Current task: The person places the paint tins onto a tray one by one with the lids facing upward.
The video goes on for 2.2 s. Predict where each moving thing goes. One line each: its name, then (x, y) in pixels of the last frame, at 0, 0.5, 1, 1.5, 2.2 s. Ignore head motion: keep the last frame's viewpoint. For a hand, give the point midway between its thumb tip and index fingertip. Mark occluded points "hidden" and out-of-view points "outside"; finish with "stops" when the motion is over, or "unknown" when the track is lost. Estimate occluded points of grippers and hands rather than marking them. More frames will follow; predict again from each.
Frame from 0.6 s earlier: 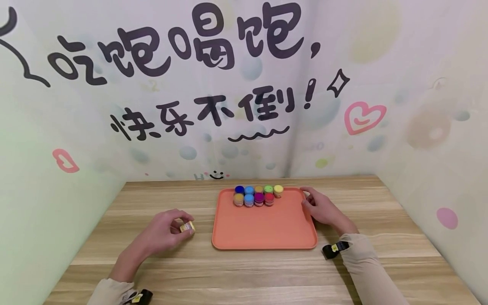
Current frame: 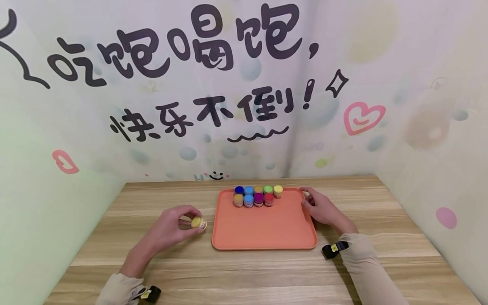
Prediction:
small paint tin with yellow lid: (198, 224) (212, 214) (233, 207) (257, 199) (276, 196)
left hand: (202, 225) (217, 217) (237, 210) (261, 201) (279, 197)

